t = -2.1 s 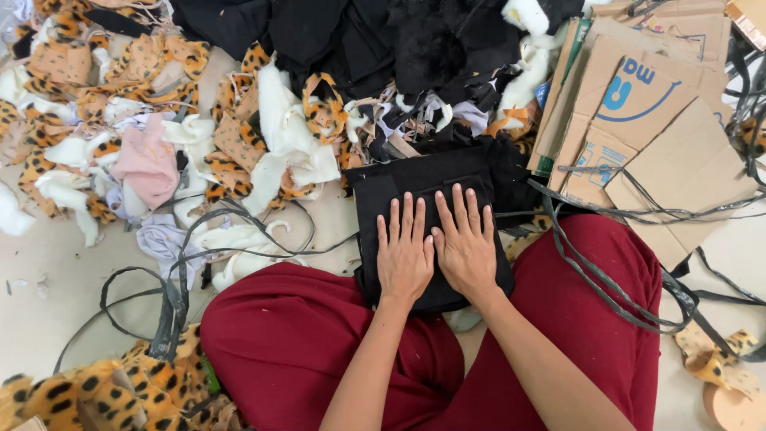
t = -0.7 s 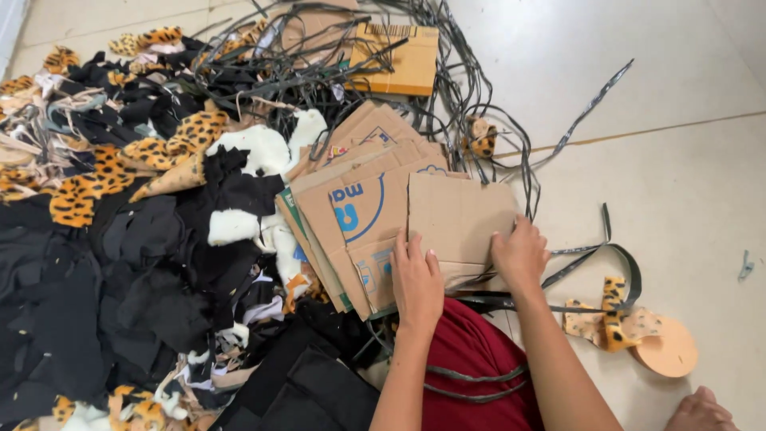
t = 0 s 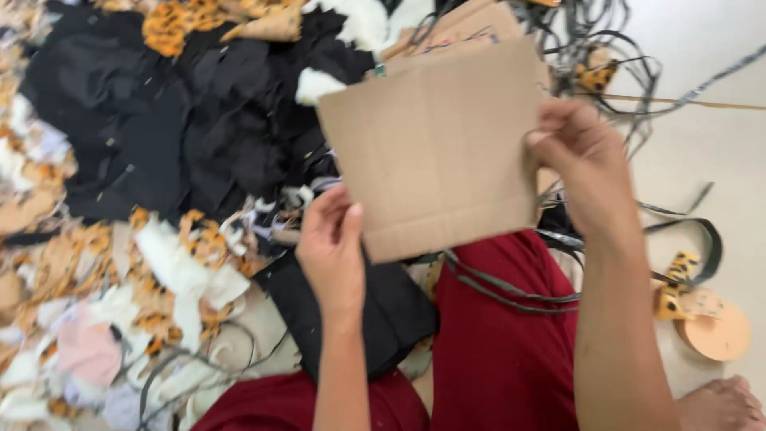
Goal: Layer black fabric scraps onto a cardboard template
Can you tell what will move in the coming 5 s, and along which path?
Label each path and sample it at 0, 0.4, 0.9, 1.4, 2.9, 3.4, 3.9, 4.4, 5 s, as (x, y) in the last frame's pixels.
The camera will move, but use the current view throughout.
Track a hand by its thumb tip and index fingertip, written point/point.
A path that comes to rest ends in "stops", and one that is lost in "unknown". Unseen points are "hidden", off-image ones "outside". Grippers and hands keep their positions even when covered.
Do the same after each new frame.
plain cardboard square: (436, 150) (345, 302) (343, 307) (338, 300) (343, 292) stops
left hand: (355, 208)/(342, 190) (297, 356)/(282, 341) (303, 361)/(285, 342) (368, 378)/(348, 323) (369, 370)/(355, 316) (370, 371)/(355, 322) (372, 368)/(356, 323) (362, 356)/(357, 322) (373, 366)/(357, 322)
right hand: (534, 141)/(540, 117) (381, 259)/(371, 237) (389, 291)/(376, 252) (384, 289)/(372, 249) (388, 262)/(401, 253) (387, 278)/(399, 259) stops

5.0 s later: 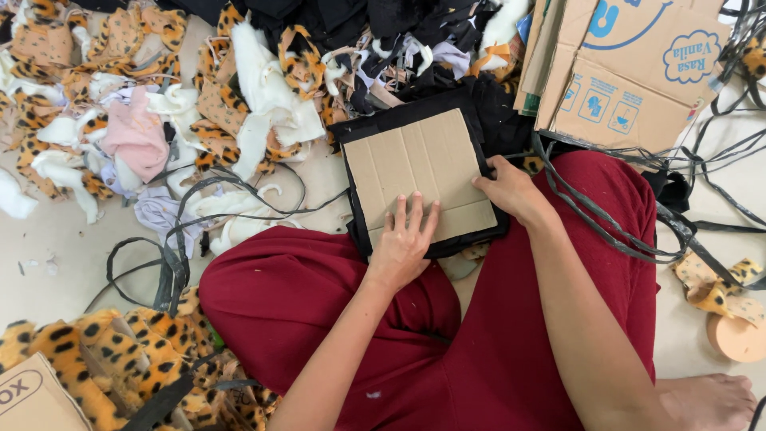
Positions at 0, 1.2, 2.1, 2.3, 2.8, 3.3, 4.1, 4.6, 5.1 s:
plain cardboard square: (420, 181) (416, 183) (422, 189) (423, 185) (432, 195) stops
rectangular black fabric scrap: hidden hidden hidden hidden (377, 13) (377, 13) outside (422, 165) (433, 162)
left hand: (423, 257)/(436, 205) (426, 247)/(420, 213) (378, 205)/(359, 182) (378, 205)/(363, 183) (383, 132)/(375, 113) (359, 77)/(357, 60) (308, 22)/(363, 7) (388, 181)/(372, 184) (436, 163)/(419, 151)
right hand: (479, 180)/(491, 165) (447, 244)/(433, 200) (471, 182)/(476, 156) (475, 179)/(479, 152) (427, 74)/(420, 52) outside outside (473, 134)/(468, 140) (435, 154)/(430, 88)

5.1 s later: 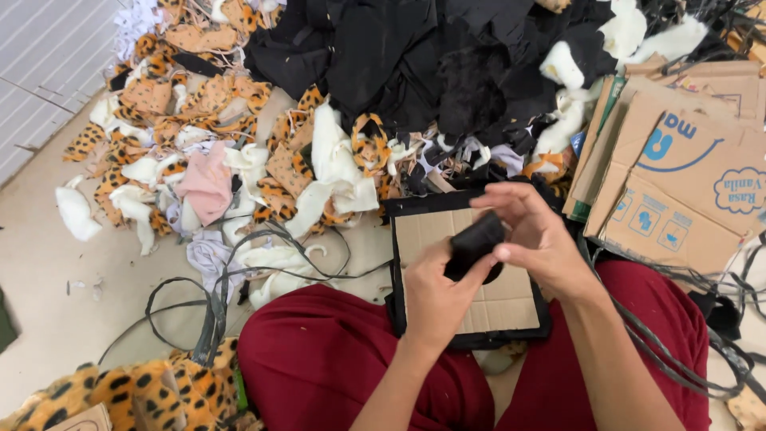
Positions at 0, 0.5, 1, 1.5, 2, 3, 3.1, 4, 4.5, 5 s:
rectangular black fabric scrap: (475, 244) (451, 240) (449, 216) (447, 212) (444, 211) (451, 206) stops
rounded triangular black fabric scrap: (371, 57) (371, 57) (371, 57) (371, 57) (371, 57) (371, 57) (371, 57) (375, 162) (435, 220) (460, 259)
left hand: (490, 257)/(474, 243) (403, 229)/(391, 220) (389, 212)/(383, 208) (390, 211)/(383, 210) (387, 214)/(376, 209) (408, 184)/(418, 177) (411, 182)/(421, 180) (347, 189)/(384, 166) (349, 202)/(408, 189) (427, 252)/(413, 251)
right hand: (492, 251)/(490, 188) (481, 228)/(481, 207) (495, 188)/(505, 164) (495, 184)/(503, 162) (498, 188)/(511, 162) (412, 95)/(403, 88) (400, 70)/(393, 65) (405, 196)/(396, 188) (496, 256)/(484, 256) (508, 276)/(511, 258)

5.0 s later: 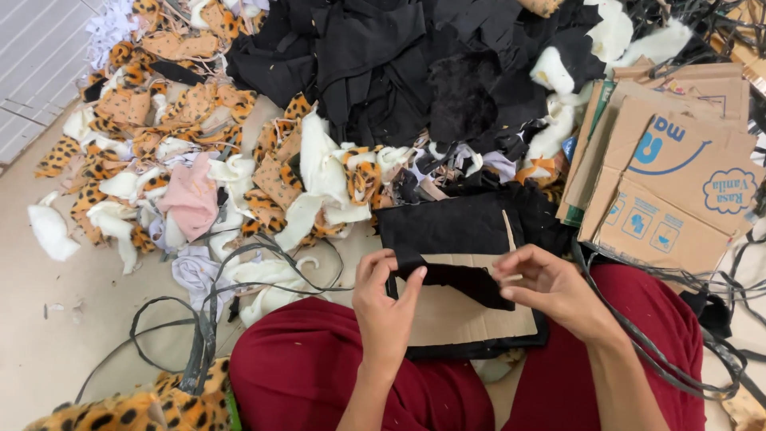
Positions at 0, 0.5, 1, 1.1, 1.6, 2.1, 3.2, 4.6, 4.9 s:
rectangular black fabric scrap: (443, 227) (443, 227) (443, 227) (443, 227) (443, 227) (443, 227) (443, 227) (443, 227) (438, 210)
rounded triangular black fabric scrap: (455, 279) (467, 311) (479, 301) (482, 307) (445, 291) (446, 287) (448, 278) stops
left hand: (421, 270)/(406, 269) (400, 299)/(386, 313) (434, 316)/(409, 325) (428, 303)/(426, 295) (388, 256)/(367, 250) (385, 253)/(376, 242) (389, 251)/(373, 245) (378, 251)/(378, 251) (380, 248)/(377, 241)
right hand: (502, 291)/(505, 272) (522, 321)/(525, 323) (558, 314)/(562, 310) (569, 309)/(569, 306) (500, 287)/(498, 257) (502, 265)/(500, 256) (512, 253)/(521, 236) (508, 226)/(515, 215) (494, 220)/(502, 215)

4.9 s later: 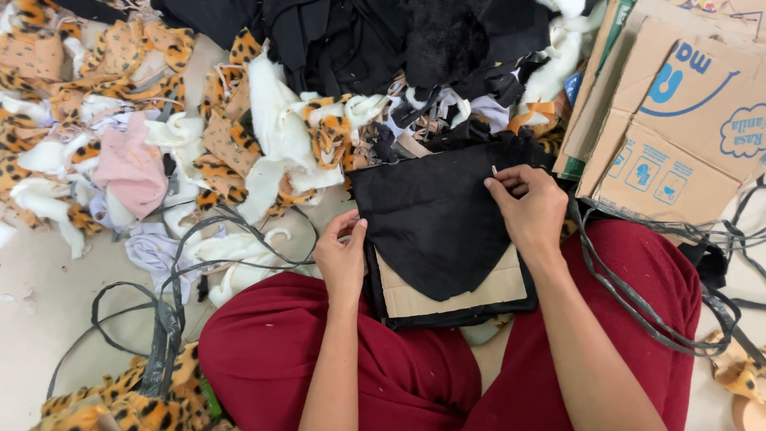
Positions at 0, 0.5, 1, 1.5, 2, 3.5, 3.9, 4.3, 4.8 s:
rounded triangular black fabric scrap: (438, 248) (438, 248) (440, 246) (442, 247) (442, 246) (449, 231) stops
furry black fabric scrap: (445, 41) (445, 41) (445, 41) (445, 41) (445, 41) (434, 55) (431, 256) (427, 282) (427, 291)
left hand: (361, 222)/(358, 213) (368, 211)/(362, 211) (357, 210)/(356, 213) (368, 221)/(364, 223) (366, 222)/(361, 224) (375, 189)/(436, 183) (401, 234)/(437, 202) (398, 276)/(386, 253) (398, 286)/(396, 254)
right hand: (489, 184)/(499, 178) (496, 183)/(500, 182) (505, 178)/(510, 175) (515, 210)/(528, 190) (515, 202)/(524, 188) (468, 107)/(458, 92) (475, 247)/(461, 213) (453, 292)/(455, 250) (458, 294)/(449, 239)

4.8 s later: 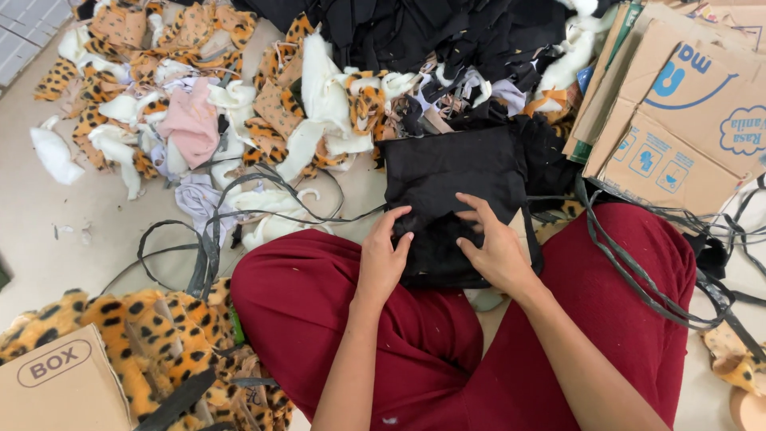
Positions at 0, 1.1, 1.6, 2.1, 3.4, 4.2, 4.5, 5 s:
furry black fabric scrap: (436, 244) (439, 243) (421, 221) stops
pointed black fabric scrap: hidden hidden outside outside (438, 5) outside outside outside
left hand: (410, 232)/(411, 204) (422, 242)/(412, 209) (407, 140)/(409, 134) (400, 134)/(403, 125) (397, 131)/(402, 123) (397, 126)/(415, 114) stops
right hand: (463, 245)/(459, 195) (461, 246)/(464, 191) (432, 21)/outside (436, 0)/outside outside (421, 46)/(427, 37) (395, 11)/outside outside

